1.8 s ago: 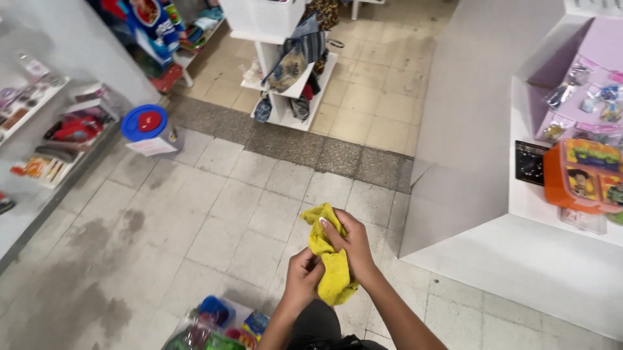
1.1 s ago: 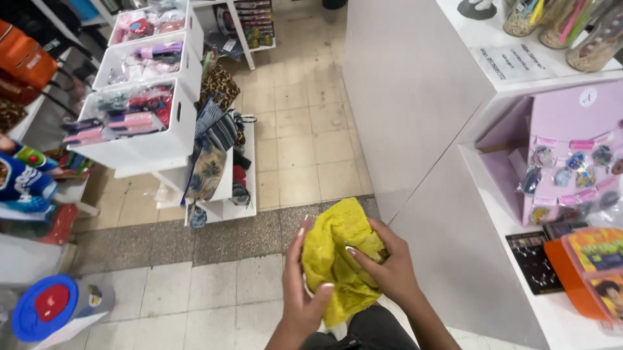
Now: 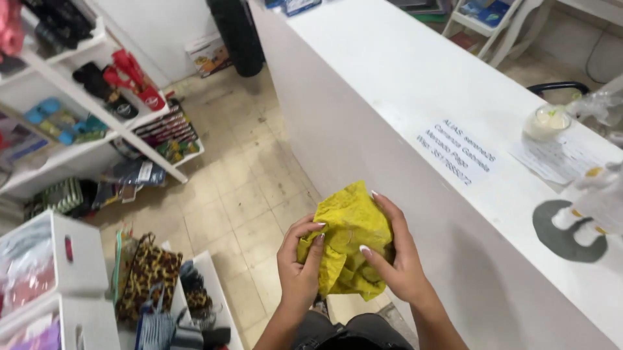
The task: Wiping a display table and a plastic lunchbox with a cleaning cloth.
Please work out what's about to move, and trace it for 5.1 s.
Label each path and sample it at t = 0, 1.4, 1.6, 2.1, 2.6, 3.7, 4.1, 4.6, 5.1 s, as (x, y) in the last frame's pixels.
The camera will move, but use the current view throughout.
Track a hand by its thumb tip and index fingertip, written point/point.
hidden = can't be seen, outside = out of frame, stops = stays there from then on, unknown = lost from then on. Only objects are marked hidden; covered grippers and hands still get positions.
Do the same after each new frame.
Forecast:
yellow cleaning cloth: (349, 241) (390, 37) (388, 48) (376, 28) (395, 55) stops
left hand: (321, 237)/(324, 229) (374, 37)/(382, 3) (374, 54)/(389, 45) (365, 56)/(381, 46) (395, 214)/(409, 228) outside unknown
right hand: (362, 248)/(376, 199) (375, 67)/(408, 52) (377, 71)/(407, 50) (377, 67)/(389, 59) (389, 231)/(419, 244) outside unknown

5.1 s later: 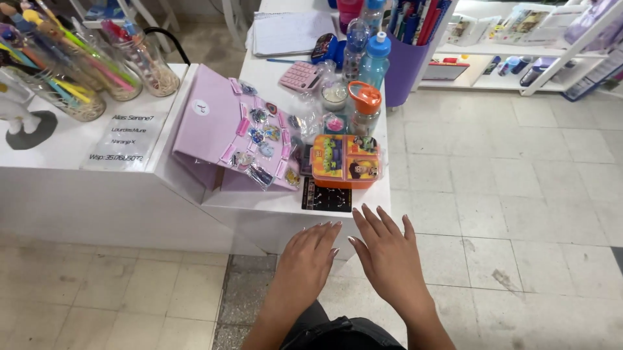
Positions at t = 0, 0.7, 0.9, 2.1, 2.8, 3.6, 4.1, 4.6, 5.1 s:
orange Toy Story lunchbox: (346, 160) (342, 156) (341, 160) (340, 155) (201, 305) outside outside outside outside
left hand: (334, 251)/(339, 225) (334, 178)/(331, 159) (344, 178)/(330, 156) (324, 179)/(321, 164) outside/(162, 327) outside outside outside outside
right hand: (353, 240)/(355, 212) (351, 162)/(349, 145) (346, 157)/(344, 140) (352, 135)/(344, 99) (192, 323)/(169, 255) outside outside outside outside

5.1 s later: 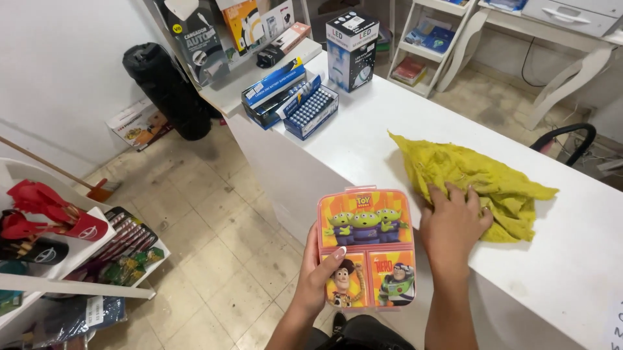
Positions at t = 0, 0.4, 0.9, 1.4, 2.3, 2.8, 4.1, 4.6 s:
yellow cleaning cloth: (472, 183) (367, 206) (283, 228) (246, 242) (100, 197) (73, 84) outside outside
orange Toy Story lunchbox: (367, 250) (319, 217) (287, 216) (207, 243) (94, 215) (83, 112) outside outside
left hand: (342, 248)/(339, 220) (316, 222)/(306, 190) (266, 240)/(261, 220) (202, 270)/(200, 218) (90, 229)/(86, 201) (87, 122)/(88, 100) outside outside
right hand: (427, 201)/(432, 183) (332, 251)/(352, 235) (274, 269)/(260, 228) (228, 272)/(224, 239) (112, 231)/(99, 201) (77, 104)/(92, 95) outside outside

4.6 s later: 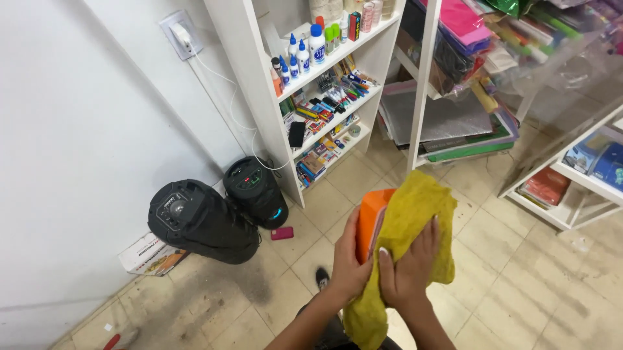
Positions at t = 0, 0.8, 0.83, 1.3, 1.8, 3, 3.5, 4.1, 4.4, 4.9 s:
yellow cleaning cloth: (407, 243) (406, 95) (407, 93) (394, 89) (377, 98) (406, 97) (401, 88) (395, 90) (404, 93) (407, 90)
orange Toy Story lunchbox: (376, 228) (375, 101) (376, 100) (362, 88) (351, 92) (362, 100) (357, 95) (366, 91) (369, 92) (376, 87)
left hand: (382, 249)/(364, 206) (373, 114)/(351, 90) (374, 113)/(353, 90) (370, 101)/(349, 80) (347, 101)/(327, 91) (370, 96)/(352, 90) (365, 95)/(346, 88) (367, 91)/(349, 82) (372, 94)/(355, 83) (377, 90)/(367, 77)
right hand: (385, 248)/(396, 215) (393, 98)/(396, 88) (392, 96)/(396, 86) (377, 105)/(378, 99) (357, 114)/(347, 99) (376, 99)/(375, 91) (375, 97)/(370, 81) (383, 95)/(378, 88) (381, 93)/(385, 103) (392, 89)/(391, 90)

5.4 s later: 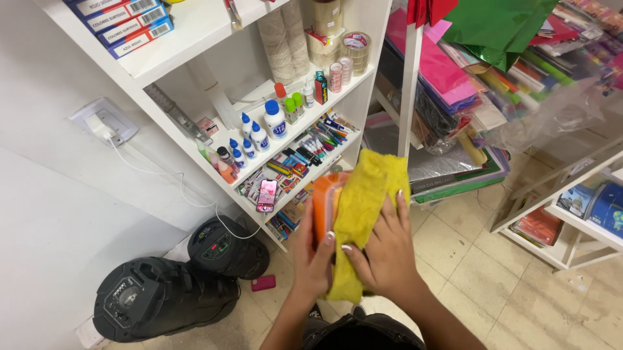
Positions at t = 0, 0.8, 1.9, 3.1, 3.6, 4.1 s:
yellow cleaning cloth: (368, 219) (363, 231) (423, 240) (426, 256) (477, 291) (507, 297)
orange Toy Story lunchbox: (331, 216) (337, 206) (391, 214) (395, 232) (435, 259) (501, 258)
left hand: (328, 233)/(313, 195) (308, 218)/(302, 190) (373, 221)/(359, 186) (386, 242)/(387, 196) (409, 253)/(429, 214) (455, 259)/(472, 220)
right hand: (347, 245)/(348, 215) (354, 256)/(355, 241) (410, 238)/(413, 222) (447, 223)/(449, 217) (489, 273)/(501, 276) (437, 282)/(470, 260)

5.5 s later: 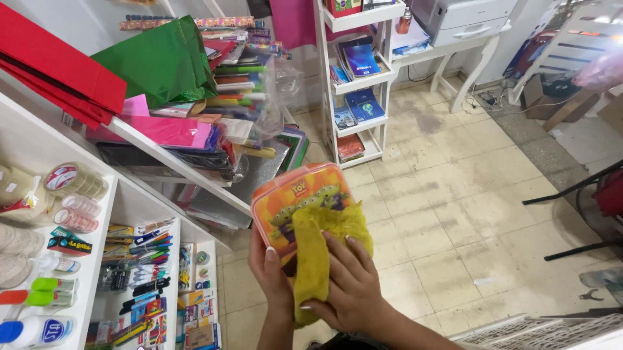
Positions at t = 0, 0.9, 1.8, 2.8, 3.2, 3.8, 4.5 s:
yellow cleaning cloth: (329, 248) (344, 246) (329, 245) (339, 235) (309, 246) (221, 294) (183, 325)
orange Toy Story lunchbox: (302, 216) (313, 217) (292, 212) (306, 237) (276, 253) (199, 283) (185, 342)
left hand: (271, 249)/(268, 207) (284, 239)/(278, 200) (266, 242)/(263, 208) (307, 262)/(278, 217) (287, 280)/(251, 234) (194, 331)/(160, 301) (213, 347)/(160, 320)
right hand: (305, 303)/(309, 266) (339, 274)/(335, 249) (319, 281)/(315, 264) (329, 244)/(329, 211) (307, 251)/(303, 212) (212, 345)/(185, 298) (184, 346)/(177, 316)

